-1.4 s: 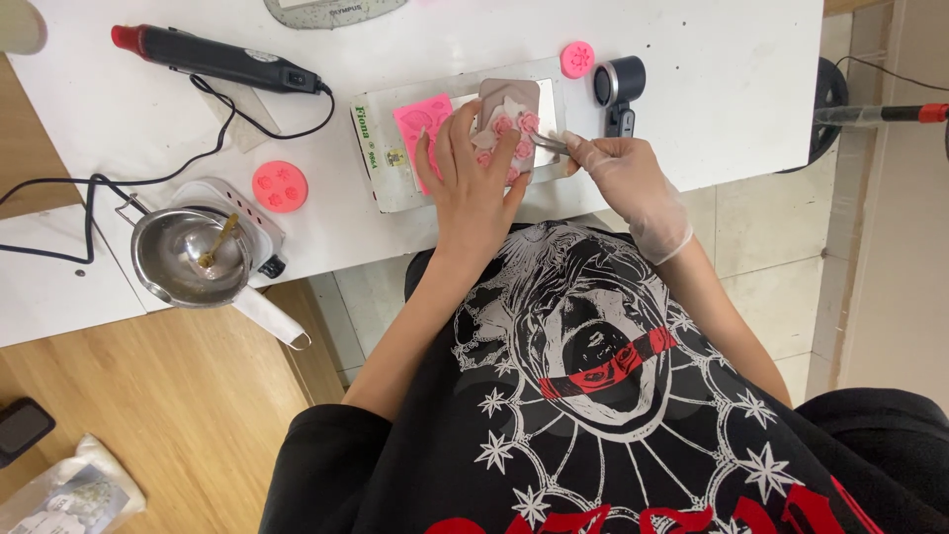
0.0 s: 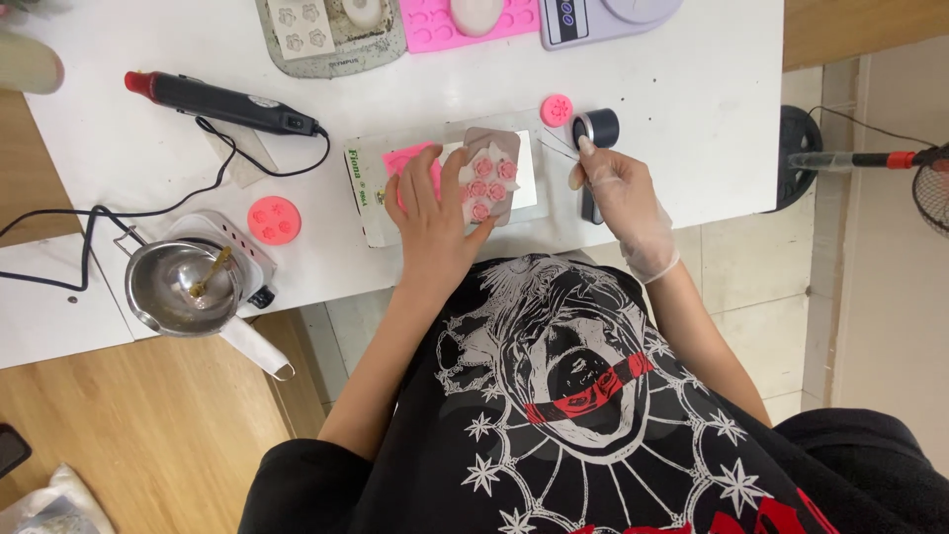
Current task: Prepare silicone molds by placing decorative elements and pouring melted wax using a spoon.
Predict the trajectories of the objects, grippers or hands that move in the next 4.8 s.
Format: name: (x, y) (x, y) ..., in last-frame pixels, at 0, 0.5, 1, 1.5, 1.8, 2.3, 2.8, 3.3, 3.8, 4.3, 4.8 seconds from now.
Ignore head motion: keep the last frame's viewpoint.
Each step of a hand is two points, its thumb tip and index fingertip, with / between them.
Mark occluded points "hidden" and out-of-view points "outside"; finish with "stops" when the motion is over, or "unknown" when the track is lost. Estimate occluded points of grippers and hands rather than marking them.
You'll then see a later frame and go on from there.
metal tweezers: (565, 150) (580, 109) (629, 70) (654, 36) (692, 29) outside outside outside stops
steel melting pot with white handle: (182, 288) (182, 288) (182, 288) (182, 288) (182, 288) (182, 288) (182, 288) (182, 288) (206, 247) (252, 139) (306, 125)
small gold spoon: (211, 273) (211, 273) (211, 273) (211, 273) (211, 273) (211, 273) (211, 273) (211, 273) (225, 240) (287, 124) (338, 124)
left hand: (493, 221)/(458, 155) (494, 221)/(460, 159) (505, 209)/(443, 146) (516, 203)/(444, 154) (504, 206)/(426, 167) (435, 222)/(369, 206) (385, 248)/(321, 247) (259, 327)/(216, 360) (285, 274)/(314, 284) (331, 210)/(364, 236) (371, 197)/(400, 222)
right hand: (583, 148)/(575, 193) (597, 113)/(588, 152) (644, 72)/(627, 113) (657, 51)/(662, 43) (688, 43)/(692, 39) (695, 1)/outside outside (541, 98)/(537, 64) (247, 196)/(245, 185) (370, 92)/(355, 104) (386, 82)/(373, 70)

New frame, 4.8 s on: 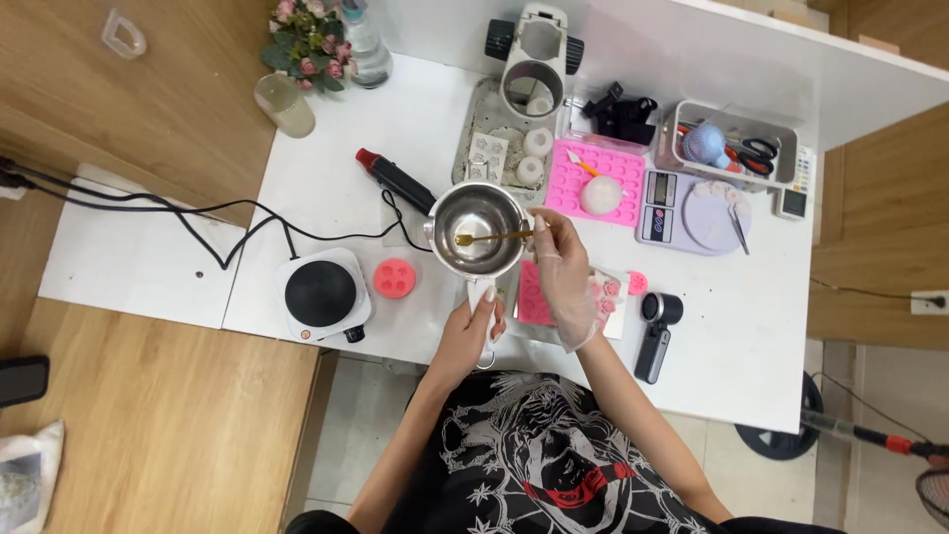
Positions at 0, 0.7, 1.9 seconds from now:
steel melting pot with white handle: (477, 230) (339, 285) (325, 281)
small gold spoon: (495, 237) (369, 275) (369, 275)
left hand: (490, 293)/(499, 319) (368, 327)/(382, 349) (357, 265)/(358, 265)
right hand: (540, 225)/(529, 215) (507, 225)/(497, 213) (626, 192)/(608, 179)

